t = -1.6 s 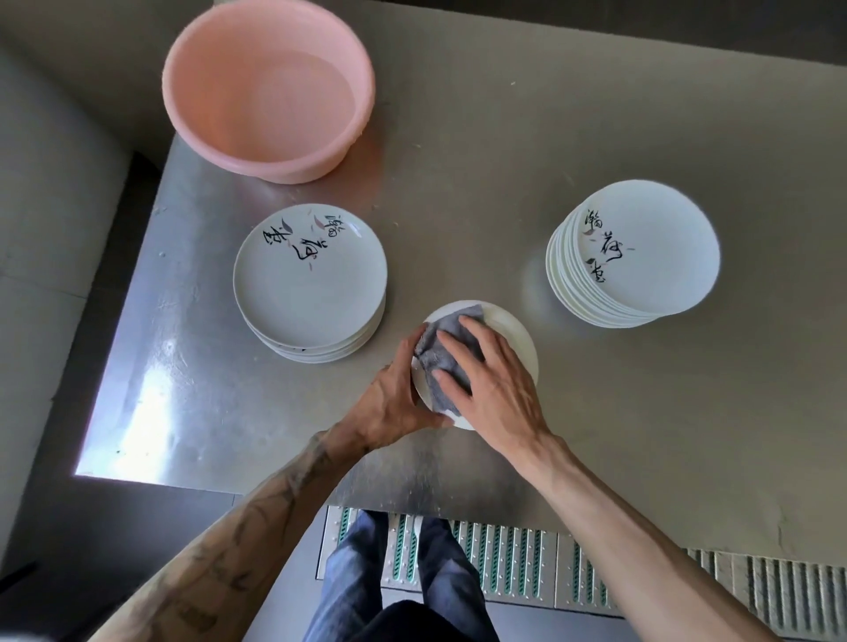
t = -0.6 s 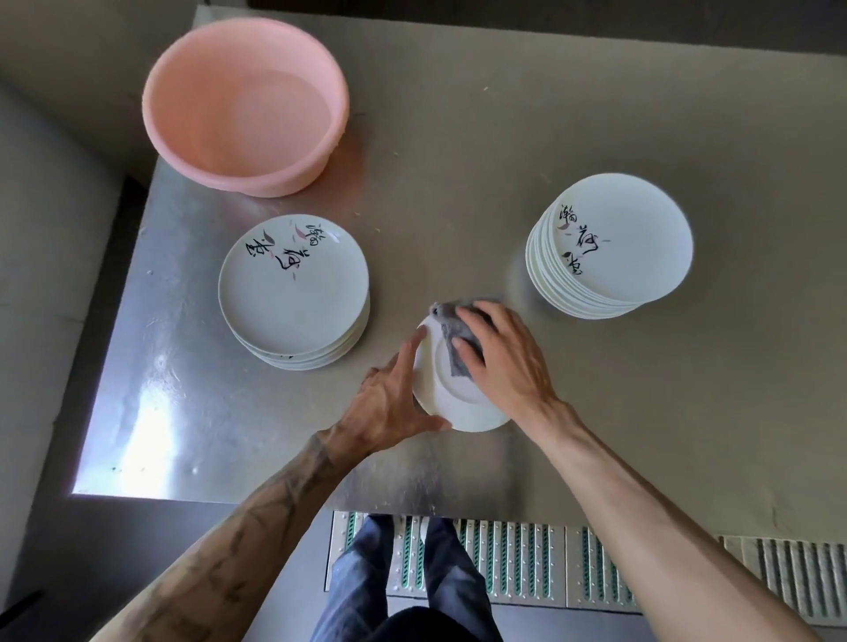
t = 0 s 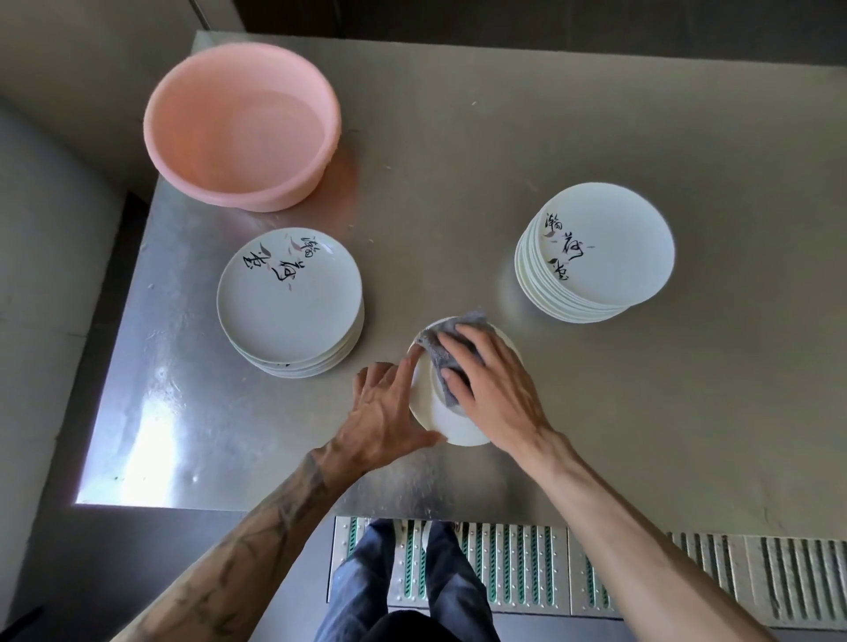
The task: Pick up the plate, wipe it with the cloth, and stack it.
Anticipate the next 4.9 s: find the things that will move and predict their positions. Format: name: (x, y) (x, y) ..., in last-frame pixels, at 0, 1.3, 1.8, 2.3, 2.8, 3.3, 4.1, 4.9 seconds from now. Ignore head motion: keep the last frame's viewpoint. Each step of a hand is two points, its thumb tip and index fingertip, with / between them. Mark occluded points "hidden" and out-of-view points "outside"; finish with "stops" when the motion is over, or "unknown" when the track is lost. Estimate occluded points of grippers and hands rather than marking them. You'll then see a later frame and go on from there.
gray cloth: (451, 355) (482, 396) (512, 377) (537, 376) (545, 371) (552, 367) (527, 366) (478, 365)
white plate with calligraphy: (467, 381) (471, 390) (467, 378) (439, 291) (617, 181) (623, 224) (609, 242) (609, 242)
left hand: (446, 439)/(416, 339) (447, 448)/(423, 348) (445, 417)/(426, 338) (418, 314)/(409, 303) (567, 204)/(565, 204) (582, 254)/(579, 251) (415, 254)/(413, 234) (307, 288)/(263, 239)
right hand: (450, 369)/(447, 333) (465, 428)/(470, 392) (514, 386)/(512, 362) (549, 379)/(545, 364) (556, 374)/(551, 361) (563, 369)/(557, 357) (539, 368)/(533, 354) (488, 367)/(481, 352)

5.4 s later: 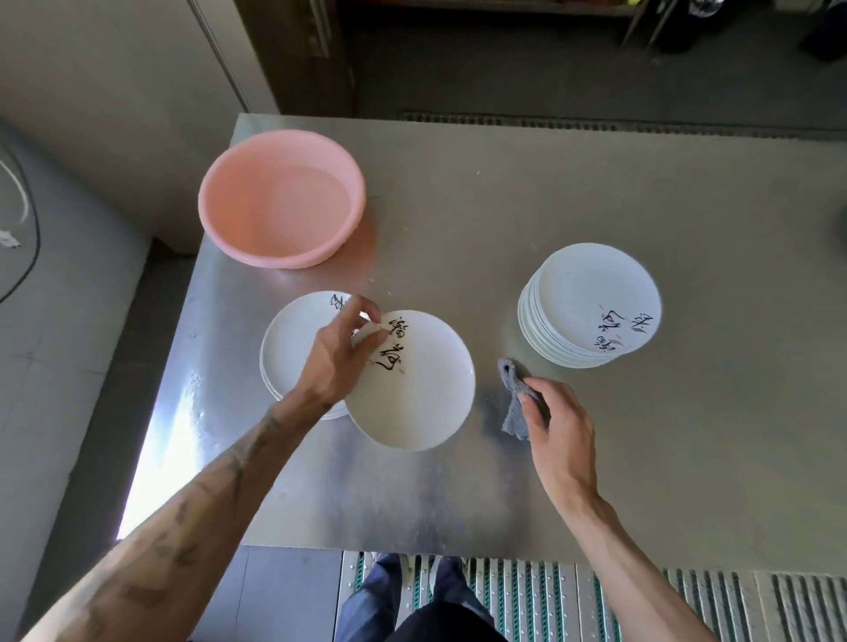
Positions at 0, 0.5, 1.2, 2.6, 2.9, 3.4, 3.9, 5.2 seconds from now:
gray cloth: (516, 396) (490, 411) (477, 403) (456, 399) (468, 402) (463, 423) (465, 395) (454, 408)
white plate with calligraphy: (409, 380) (474, 423) (472, 419) (473, 413) stops
left hand: (382, 331)/(374, 325) (460, 402)/(446, 379) (468, 471)/(430, 373) stops
right hand: (529, 400)/(523, 384) (492, 428)/(492, 410) (471, 419)/(469, 394) (451, 419)/(453, 382) (461, 413)/(463, 377) (466, 442)/(459, 411) (467, 409)/(460, 379) (453, 431)/(449, 396)

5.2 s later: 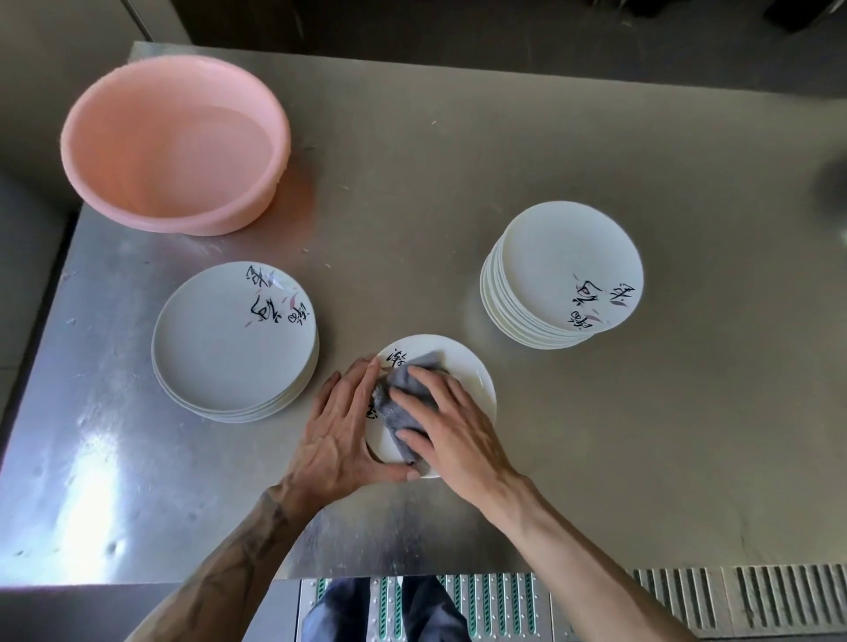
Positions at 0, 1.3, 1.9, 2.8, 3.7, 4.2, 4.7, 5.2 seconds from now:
gray cloth: (404, 401) (486, 423) (487, 359) (424, 379) (444, 443) (381, 391) (405, 372) (383, 374)
white plate with calligraphy: (429, 406) (435, 403) (416, 371) (412, 436) (418, 413) stops
left hand: (423, 469)/(374, 363) (422, 475)/(377, 375) (373, 373)/(374, 356) (381, 496)/(370, 375) (394, 479)/(362, 365) (401, 470)/(366, 362) (401, 470)/(362, 369) (397, 480)/(364, 377)
right hand: (403, 429)/(398, 387) (493, 437)/(485, 415) (498, 358)/(495, 331) (432, 394)/(425, 371) (437, 473)/(438, 436) (371, 403)/(376, 373) (409, 377)/(409, 347) (385, 390)/(379, 366)

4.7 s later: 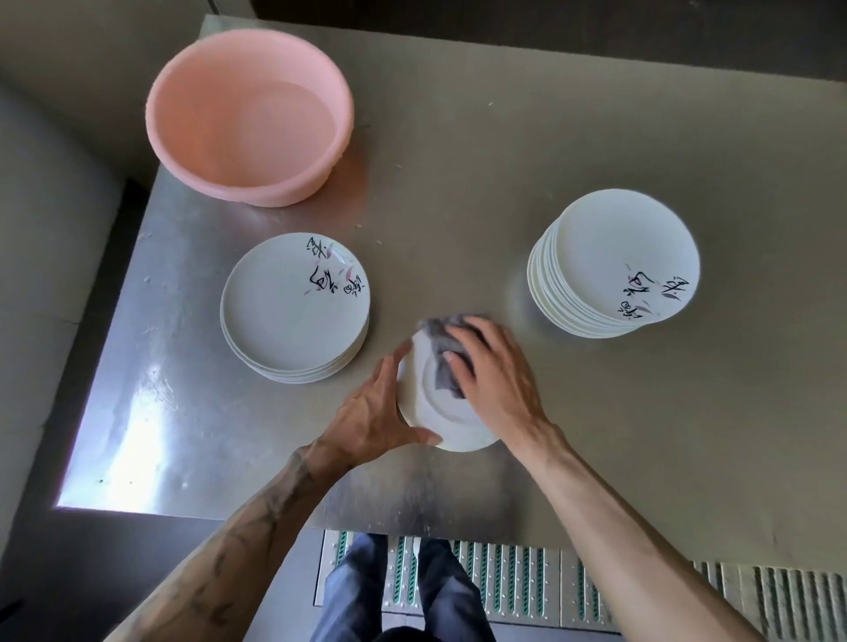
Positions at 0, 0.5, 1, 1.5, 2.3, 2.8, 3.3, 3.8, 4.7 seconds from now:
gray cloth: (450, 349) (429, 349) (502, 410) (458, 350) (463, 405) (500, 382) (525, 386) (535, 379) (536, 375)
white plate with calligraphy: (459, 387) (460, 391) (461, 392) (463, 393) (462, 392) (459, 391) (455, 336) (644, 171) (631, 247)
left hand: (441, 441)/(409, 343) (437, 450)/(410, 351) (441, 450)/(411, 346) (440, 450)/(412, 349) (441, 454)/(409, 350) (435, 430)/(408, 349) (428, 346)/(427, 298) (581, 206)/(580, 191) (573, 282)/(572, 246)
right hand: (454, 354)/(455, 326) (430, 365)/(425, 342) (505, 431)/(504, 395) (463, 357)/(460, 330) (448, 428)/(448, 399) (506, 394)/(506, 373) (538, 391)/(536, 377) (545, 387)/(540, 372) (547, 383)/(543, 369)

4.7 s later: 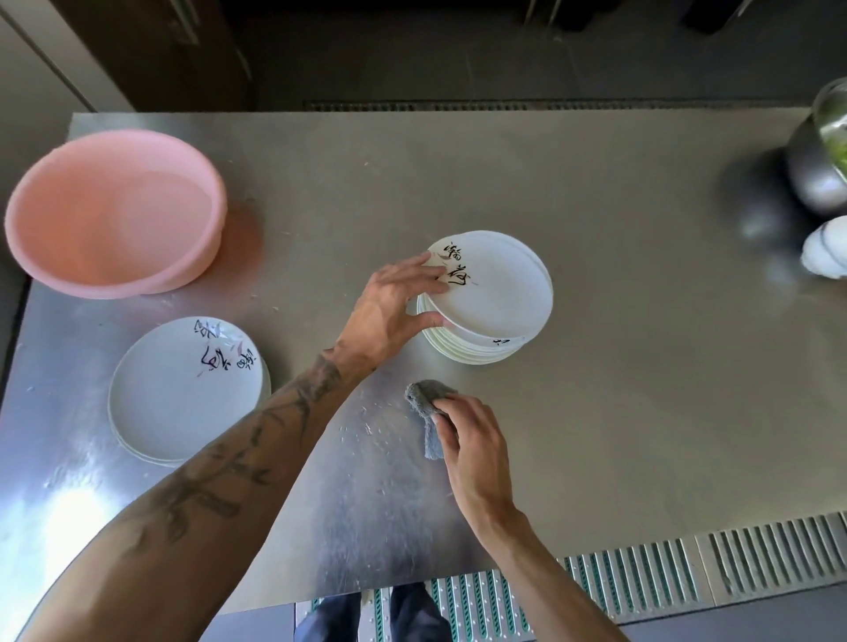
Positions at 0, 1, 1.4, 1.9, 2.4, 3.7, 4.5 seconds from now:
gray cloth: (430, 412) (396, 418) (390, 428) (418, 410) (393, 421) (403, 421) (366, 442)
white plate with calligraphy: (185, 388) (185, 388) (192, 393) (327, 418) (375, 442) (380, 428) (380, 426)
left hand: (444, 323)/(439, 291) (180, 369)/(139, 339) (181, 375)/(134, 346) (291, 394)/(280, 372) (367, 465)/(332, 391) (371, 480)/(326, 394) (372, 480)/(326, 395)
right hand: (440, 417)/(437, 404) (408, 421)/(401, 407) (402, 431)/(396, 417) (431, 417)/(427, 401) (395, 447)/(393, 419) (414, 442)/(401, 413) (381, 469)/(359, 443)

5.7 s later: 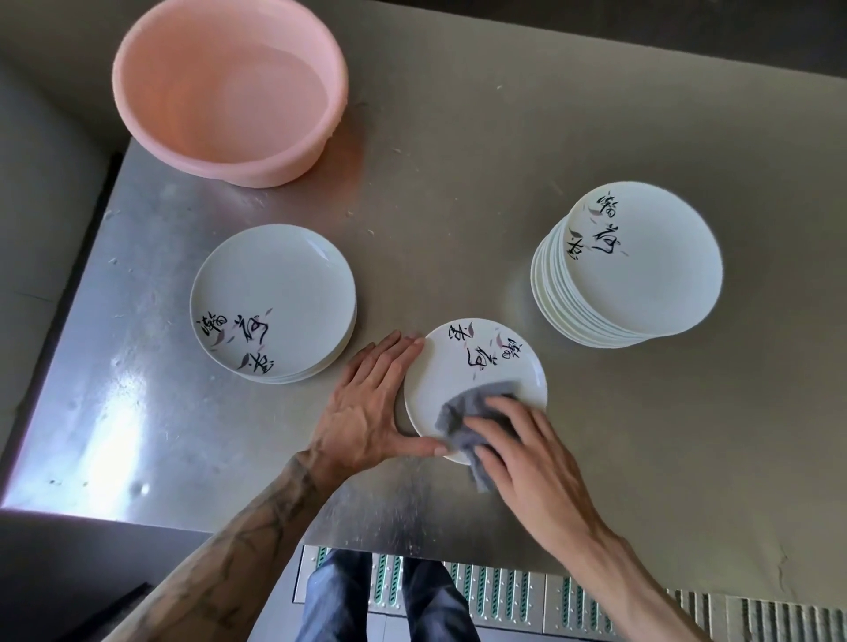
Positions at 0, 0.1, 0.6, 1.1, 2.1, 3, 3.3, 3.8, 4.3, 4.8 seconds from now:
gray cloth: (474, 424) (454, 422) (486, 400) (493, 384) (519, 404) (560, 377) (500, 371) (429, 360) (465, 348) (493, 411)
white plate with calligraphy: (475, 392) (474, 392) (476, 392) (474, 391) (475, 392) (476, 383) (455, 397) (451, 407) (454, 401) (455, 396)
left hand: (450, 447)/(415, 339) (451, 449)/(416, 340) (451, 444)/(417, 338) (450, 445)/(414, 340) (448, 455)/(415, 342) (424, 390)/(414, 394) (440, 394)/(417, 338) (424, 468)/(407, 354) (429, 460)/(407, 348) (430, 461)/(407, 347)
right hand: (482, 450)/(472, 420) (460, 448)/(445, 419) (487, 430)/(487, 393) (497, 410)/(494, 377) (521, 428)/(521, 404) (574, 379)/(573, 356) (514, 373)/(508, 354) (435, 379)/(425, 351) (470, 366)/(465, 335) (477, 444)/(486, 407)

